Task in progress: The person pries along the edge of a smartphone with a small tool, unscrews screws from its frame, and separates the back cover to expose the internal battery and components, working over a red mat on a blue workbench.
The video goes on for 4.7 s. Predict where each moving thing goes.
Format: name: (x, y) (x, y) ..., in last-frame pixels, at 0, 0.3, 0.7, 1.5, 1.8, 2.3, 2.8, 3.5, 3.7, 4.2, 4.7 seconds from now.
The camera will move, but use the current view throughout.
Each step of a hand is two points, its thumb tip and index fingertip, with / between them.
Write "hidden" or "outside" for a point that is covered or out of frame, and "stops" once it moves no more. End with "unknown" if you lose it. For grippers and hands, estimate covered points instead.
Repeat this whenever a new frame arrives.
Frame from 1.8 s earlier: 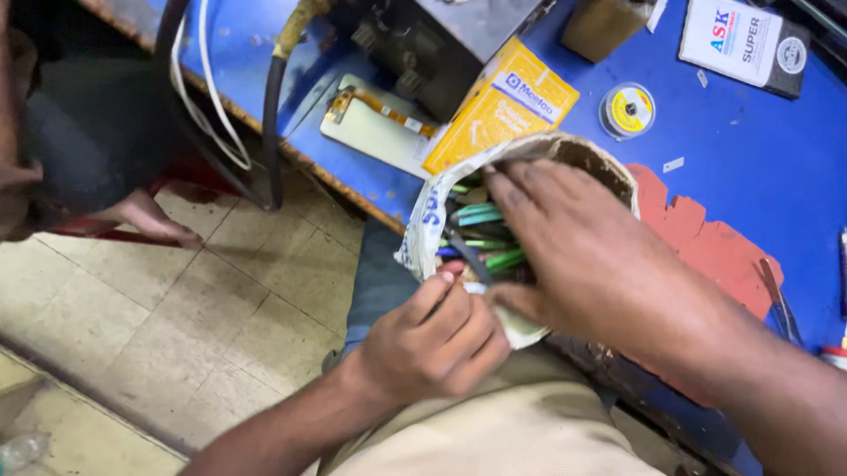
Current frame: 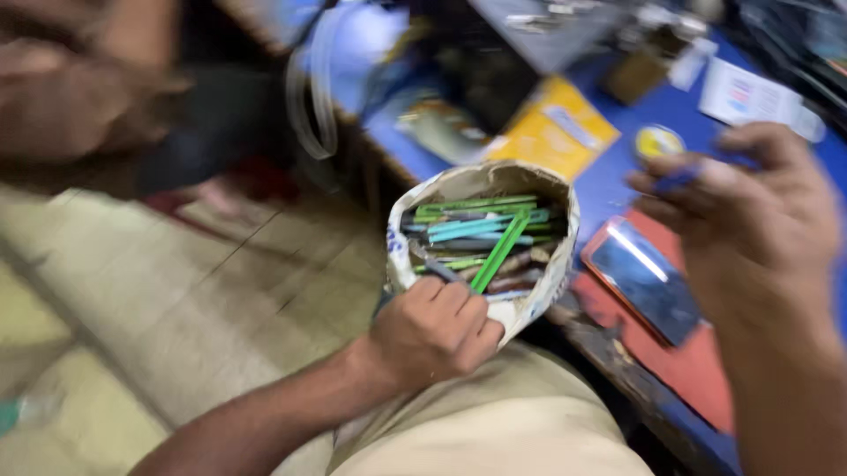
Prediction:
white bag of hand tools: (483, 249) (112, 387) outside hidden hidden hidden hidden hidden hidden hidden hidden
small blue screwdriver: (688, 175) (720, 239) (753, 304) (817, 431) (833, 432) outside outside outside outside outside hidden
orange smartphone with black screen: (641, 282) (656, 284) (673, 286) (711, 291) (764, 301) outside outside outside outside outside outside
left hand: (470, 330)/(457, 333) (182, 403)/(186, 399) outside (647, 332)/(732, 286) (660, 327)/(766, 282) (730, 379)/(826, 305) (742, 389)/(846, 310) (756, 396)/outside (749, 389)/outside (754, 388)/outside (760, 385)/outside

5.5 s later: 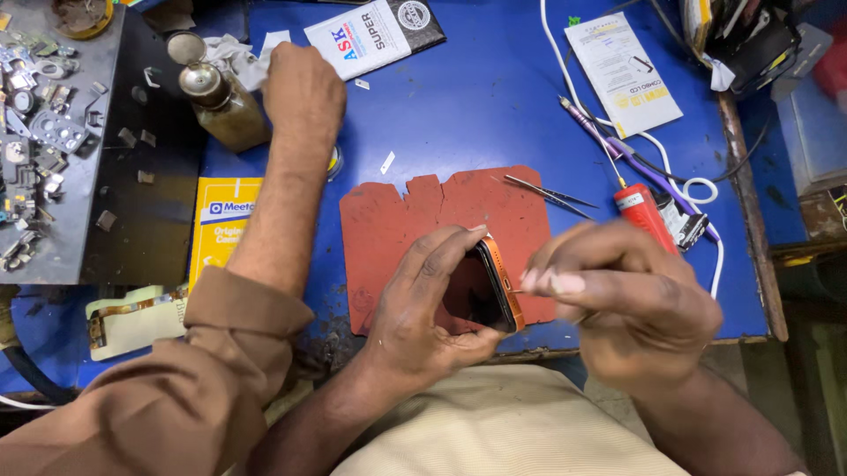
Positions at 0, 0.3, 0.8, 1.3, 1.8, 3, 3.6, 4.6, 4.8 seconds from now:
small blue screwdriver: hidden (552, 285) (557, 256) hidden hidden (576, 158) hidden (509, 292) hidden
orange smartphone with black screen: (484, 283) (480, 281) (476, 275) (494, 284) (475, 276) (459, 313) (463, 302) (477, 298) (475, 301)
left hand: (502, 325)/(479, 226) (499, 323)/(475, 226) (496, 320)/(470, 216) (510, 324)/(500, 219) (495, 331)/(497, 215) (476, 344)/(440, 253) (476, 345)/(453, 242) (488, 340)/(467, 236) (489, 341)/(466, 240)
right hand: (549, 287)/(562, 268) (546, 280)/(573, 255) (540, 272)/(531, 204) (527, 302)/(493, 241) (530, 299)/(511, 273) (559, 181)/(593, 136) (515, 307)/(536, 267) (516, 305)/(518, 303) (524, 289)/(519, 295)

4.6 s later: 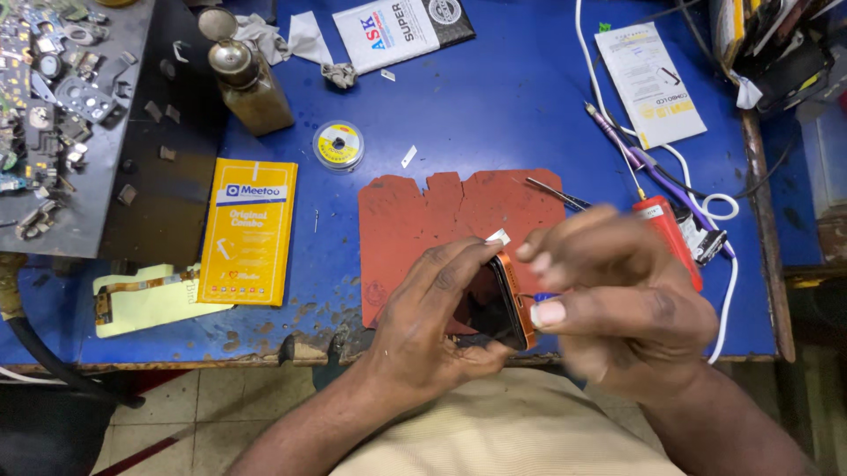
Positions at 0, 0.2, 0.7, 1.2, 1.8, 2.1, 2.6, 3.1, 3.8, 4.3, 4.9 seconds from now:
small blue screwdriver: (544, 299) hidden hidden hidden hidden (555, 281) (554, 278) (584, 276) (556, 288) (531, 278) (539, 276)
right hand: (548, 311)/(556, 311) (555, 296)/(557, 303) (550, 309)/(567, 304) (557, 302)/(569, 296) (562, 291)/(574, 280) (569, 301)/(578, 274) (552, 299)/(575, 256) (577, 270)/(611, 244) (533, 312)/(567, 287) (549, 286)/(567, 285) (558, 281)/(568, 279)

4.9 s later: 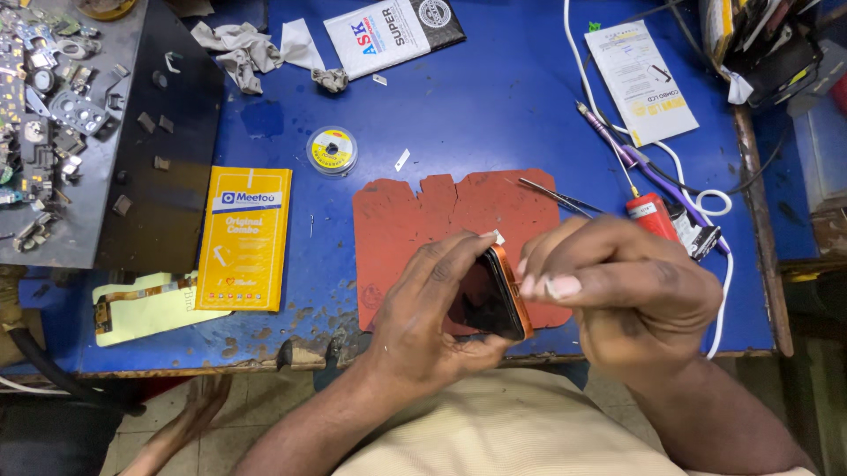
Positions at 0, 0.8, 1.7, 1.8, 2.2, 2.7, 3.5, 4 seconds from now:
small blue screwdriver: (526, 278) (537, 275) (542, 262) (539, 268) hidden hidden hidden hidden
orange smartphone with black screen: (494, 292) (491, 289) (491, 283) (493, 284) (494, 289) (447, 295) (402, 269) (426, 259)
left hand: (506, 333)/(486, 232) (502, 331)/(485, 231) (505, 333)/(489, 227) (509, 330)/(491, 226) (508, 336)/(509, 223) (472, 342)/(429, 238) (422, 287)/(386, 267) (370, 295)/(448, 224)
right hand: (545, 282)/(553, 280) (553, 276)/(562, 267) (529, 283)/(505, 209) (530, 285)/(502, 213) (542, 294)/(501, 259) (514, 123)/(509, 72) (501, 204)/(494, 182) (471, 272)/(467, 254)

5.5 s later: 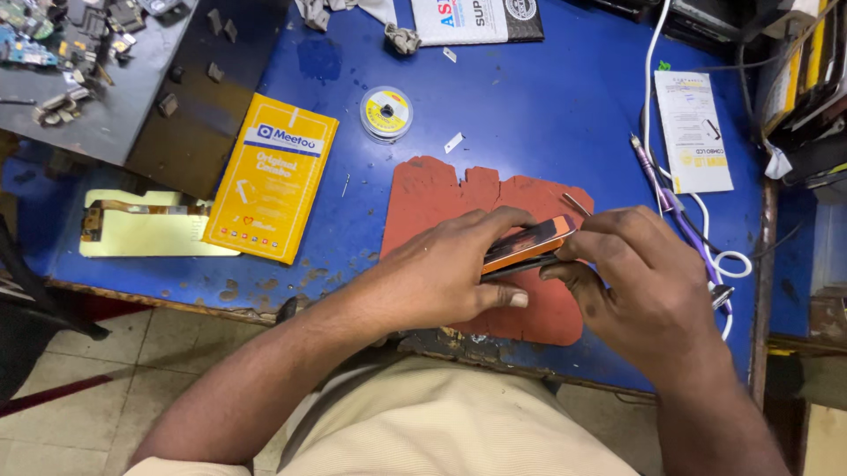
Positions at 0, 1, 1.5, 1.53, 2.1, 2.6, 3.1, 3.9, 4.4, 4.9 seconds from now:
orange smartphone with black screen: (524, 249) (520, 253) (508, 256) (507, 255) (491, 251) (484, 253) (473, 256) (476, 225) (477, 223) (465, 234)
left hand: (520, 306)/(525, 226) (512, 309)/(522, 231) (510, 307)/(520, 227) (509, 307)/(520, 228) (486, 291)/(518, 229) (490, 292)/(519, 234) (487, 294)/(513, 241) (459, 225)/(463, 215) (471, 254)/(460, 164) (473, 270)/(430, 147)
right hand: (550, 267)/(569, 243) (544, 261)/(543, 250) (527, 268)/(518, 258) (528, 268)/(518, 257) (513, 256)/(511, 248) (505, 261)/(499, 251) (501, 264)/(491, 257) (503, 263)/(513, 212) (482, 292)/(508, 199) (493, 299)/(494, 221)

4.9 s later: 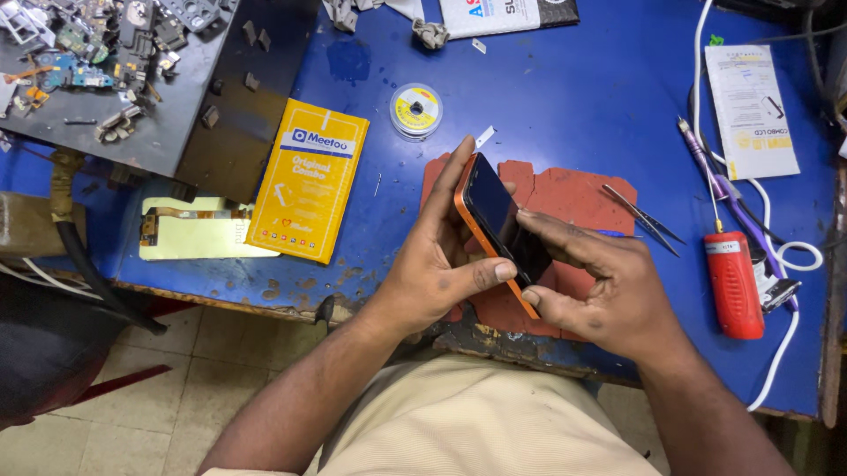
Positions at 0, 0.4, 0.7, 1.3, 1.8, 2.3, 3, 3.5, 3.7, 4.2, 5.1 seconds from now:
orange smartphone with black screen: (500, 233) (500, 238) (500, 242) (496, 248) (477, 239) (485, 243) (489, 248) (489, 250) (491, 257) (493, 239) (501, 244)
left hand: (510, 270)/(464, 146) (511, 269)/(463, 147) (514, 270)/(462, 147) (505, 258)/(454, 153) (454, 221)/(441, 161) (448, 223)/(454, 167) (445, 218)/(465, 171) (444, 221)/(469, 167) (446, 226)/(481, 165) (500, 270)/(451, 150) (520, 269)/(480, 155)
right hand: (531, 297)/(530, 218) (536, 294)/(528, 217) (535, 287)/(526, 219) (537, 280)/(522, 223) (561, 294)/(561, 232) (558, 273)/(568, 254) (565, 274)/(573, 253) (550, 275)/(565, 252) (548, 292)/(561, 267) (550, 305)/(542, 242) (536, 294)/(532, 231)

